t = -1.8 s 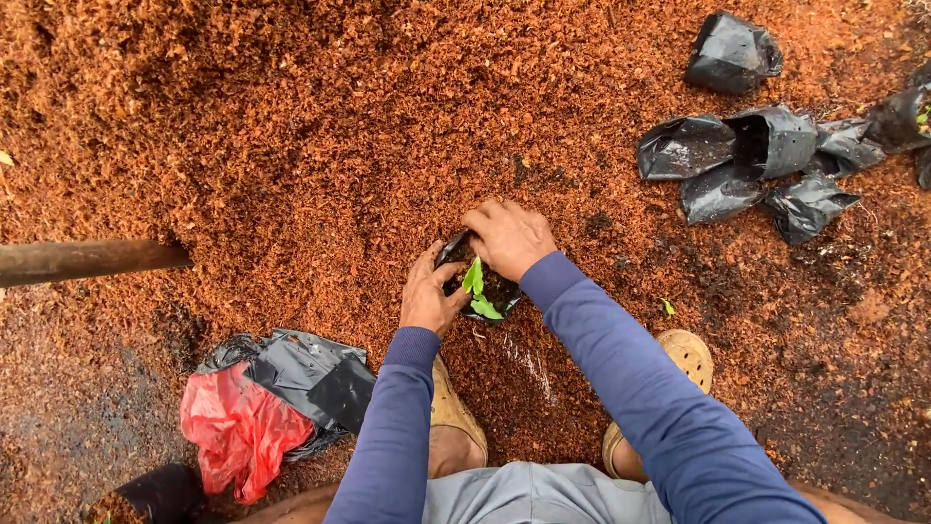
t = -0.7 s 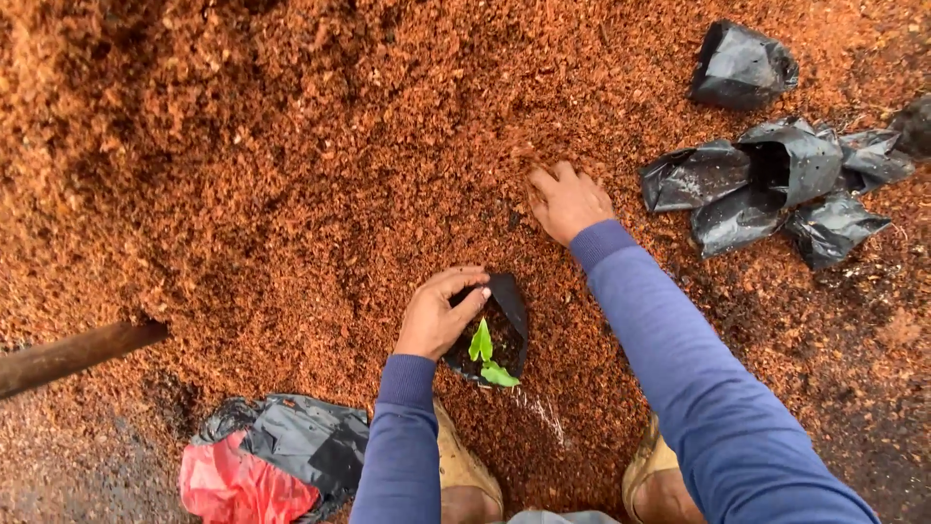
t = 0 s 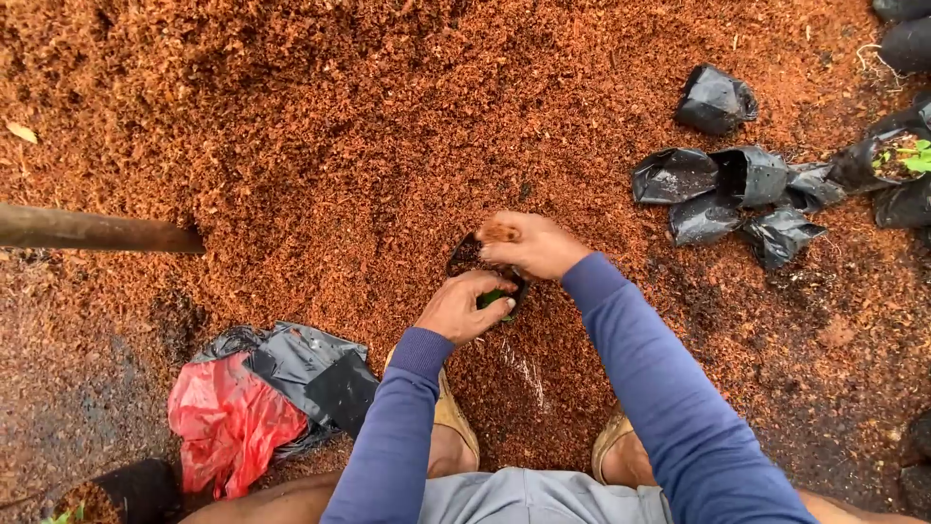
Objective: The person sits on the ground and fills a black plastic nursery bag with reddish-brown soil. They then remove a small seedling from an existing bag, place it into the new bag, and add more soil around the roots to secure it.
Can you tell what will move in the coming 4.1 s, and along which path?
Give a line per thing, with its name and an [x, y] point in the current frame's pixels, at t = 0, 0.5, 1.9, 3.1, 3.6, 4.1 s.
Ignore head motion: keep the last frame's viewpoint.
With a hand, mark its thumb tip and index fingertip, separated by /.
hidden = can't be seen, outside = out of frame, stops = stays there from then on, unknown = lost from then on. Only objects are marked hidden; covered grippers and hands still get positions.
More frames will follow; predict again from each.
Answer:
black nursery bag with seedling: [486, 274] [483, 282] [490, 282] [496, 277] [513, 287] [513, 289]
left hand: [508, 296]/[510, 288] [500, 306]/[503, 302] [480, 273]/[485, 256] [474, 284]/[464, 254] [476, 272]/[481, 254] [487, 272]/[488, 248]
right hand: [481, 252]/[482, 238] [467, 266]/[479, 265] [512, 312]/[509, 268] [519, 254]/[521, 245] [511, 259]/[519, 245] [496, 240]/[501, 235]

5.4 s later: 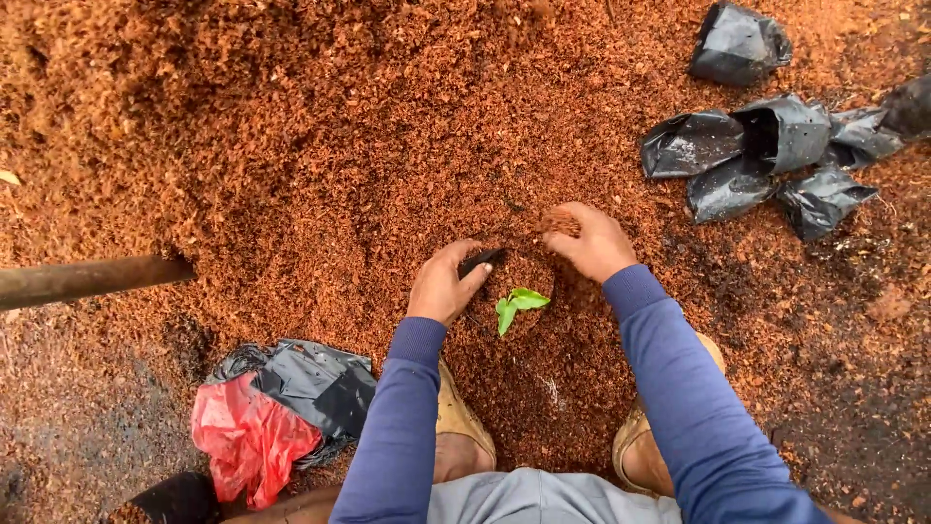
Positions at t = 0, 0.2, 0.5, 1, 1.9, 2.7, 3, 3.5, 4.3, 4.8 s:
left hand: [479, 271]/[477, 249] [475, 261]/[475, 252] [457, 250]/[461, 239] [484, 285]/[472, 249] [493, 323]/[487, 333] [514, 325]/[498, 272] [515, 315]/[509, 290] [498, 302]/[503, 275] [479, 312]/[470, 276] [495, 308]/[478, 276]
right hand: [552, 237]/[551, 214] [484, 275]/[478, 249] [485, 272]/[497, 292] [542, 278]/[549, 260] [537, 305]/[551, 263] [535, 303]/[547, 268] [564, 311]/[571, 258] [534, 326]/[532, 279] [545, 296]/[558, 280] [547, 274]/[558, 247]

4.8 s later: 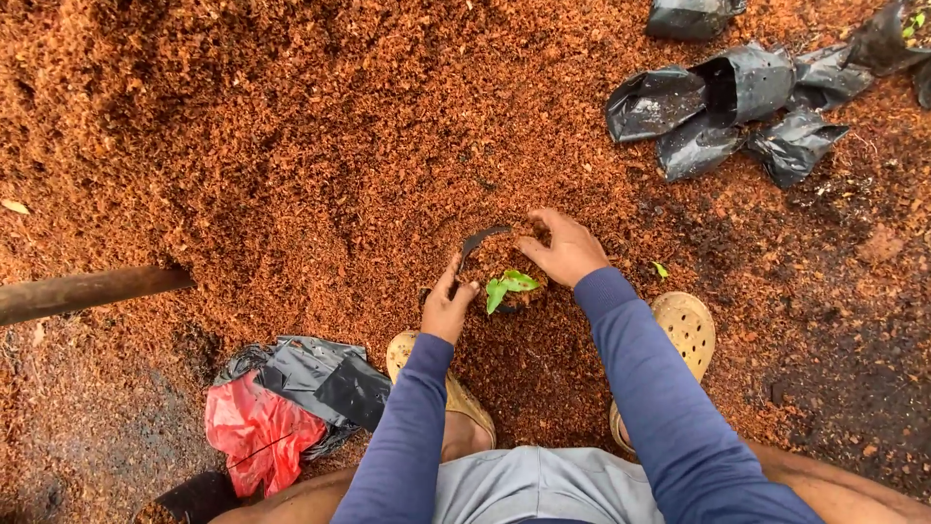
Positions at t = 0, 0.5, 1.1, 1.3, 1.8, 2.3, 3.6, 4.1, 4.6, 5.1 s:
left hand: [475, 282]/[459, 253] [477, 265]/[484, 243] [479, 272]/[468, 238] [468, 274]/[466, 245] [468, 275]/[473, 251] [490, 261]/[484, 242] [549, 330]/[547, 317] [492, 265]/[486, 231] [476, 287]/[451, 270] [491, 289]/[452, 221]
right hand: [520, 242]/[531, 216] [499, 253]/[504, 237] [532, 253]/[526, 235] [510, 245]/[510, 230] [497, 260]/[489, 232] [487, 198]/[480, 204] [505, 266]/[489, 260] [531, 277]/[549, 266] [526, 261]/[536, 222] [539, 297]/[556, 250]

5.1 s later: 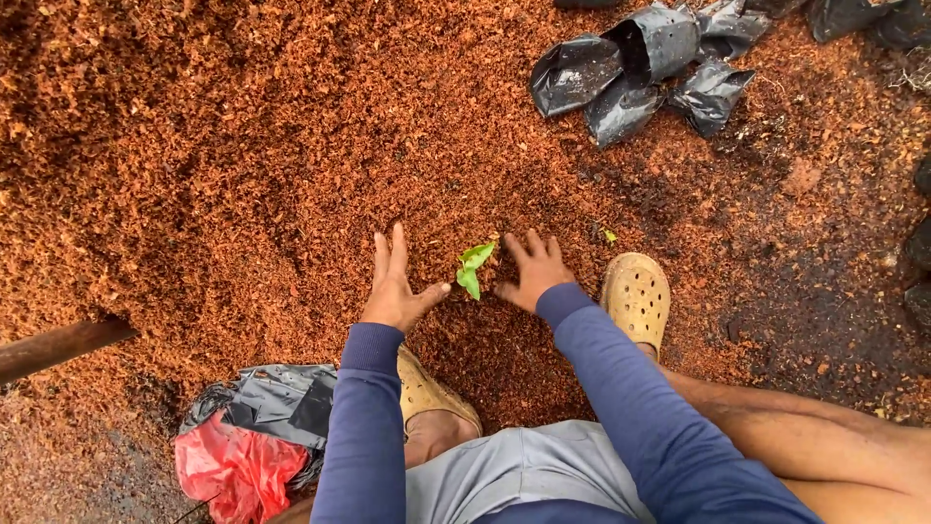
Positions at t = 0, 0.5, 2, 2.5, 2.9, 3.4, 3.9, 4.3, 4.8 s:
black nursery bag with seedling: [463, 265] [466, 261] [464, 257] [471, 267] [464, 260] [466, 252] [478, 255] stops
left hand: [449, 286]/[398, 225] [461, 265]/[463, 238] [435, 230]/[432, 214] [437, 242]/[443, 229] [437, 257]/[426, 226] [440, 269]/[426, 269] [497, 281]/[487, 299] [475, 289]/[478, 308] [468, 303]/[473, 300]
right hand: [500, 285]/[509, 236] [479, 238]/[485, 210] [485, 244]/[489, 217] [457, 238]/[465, 222] [484, 254]/[489, 228] [494, 233]/[506, 210] [509, 258]/[519, 232] [484, 283]/[526, 269] [528, 282]/[537, 272]

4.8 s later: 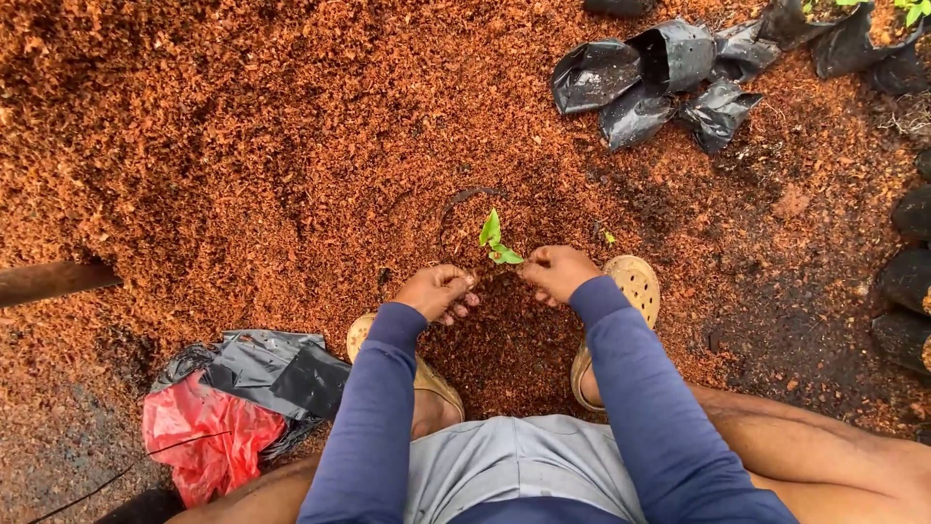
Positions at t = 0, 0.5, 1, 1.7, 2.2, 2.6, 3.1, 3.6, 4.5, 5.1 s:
left hand: [468, 283]/[472, 283] [468, 284]/[473, 273] [501, 267]/[468, 262] [455, 211]/[446, 197] [400, 205]/[406, 187] [433, 202]/[438, 180] [471, 242]/[479, 208] [464, 274]/[477, 238] [467, 261]/[437, 231] [450, 253]/[431, 234]
right hand: [529, 270]/[536, 263] [519, 288]/[527, 268] [497, 224]/[482, 191] [451, 163]/[441, 160] [495, 179]/[462, 186] [523, 194]/[514, 181] [527, 237]/[490, 213] [504, 325]/[473, 281] [547, 261]/[540, 249] [513, 204]/[500, 194]

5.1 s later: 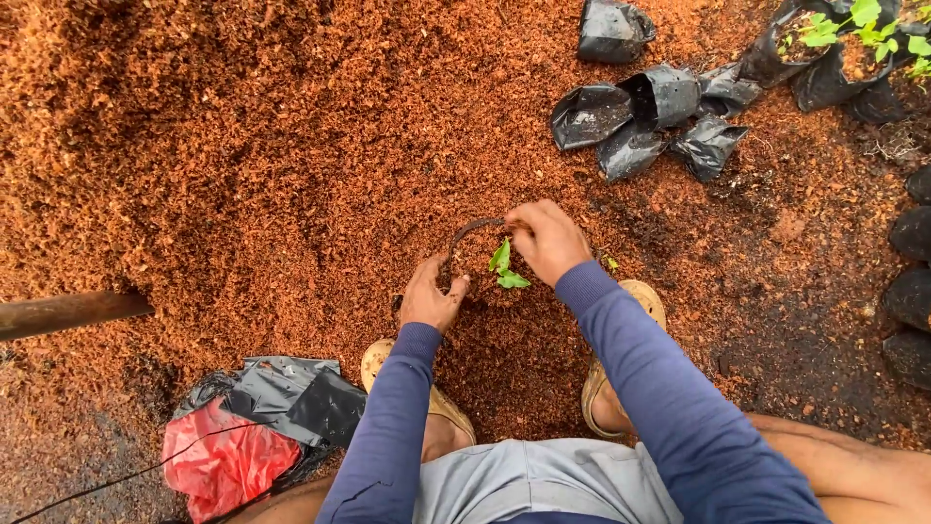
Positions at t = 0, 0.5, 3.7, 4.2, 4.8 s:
black nursery bag with seedling: [490, 265] [492, 265] outside outside hidden
left hand: [461, 278]/[444, 262] [461, 260]/[449, 249] outside outside [238, 383]/[253, 386]
right hand: [520, 231]/[508, 222] [476, 221]/[480, 207] unknown

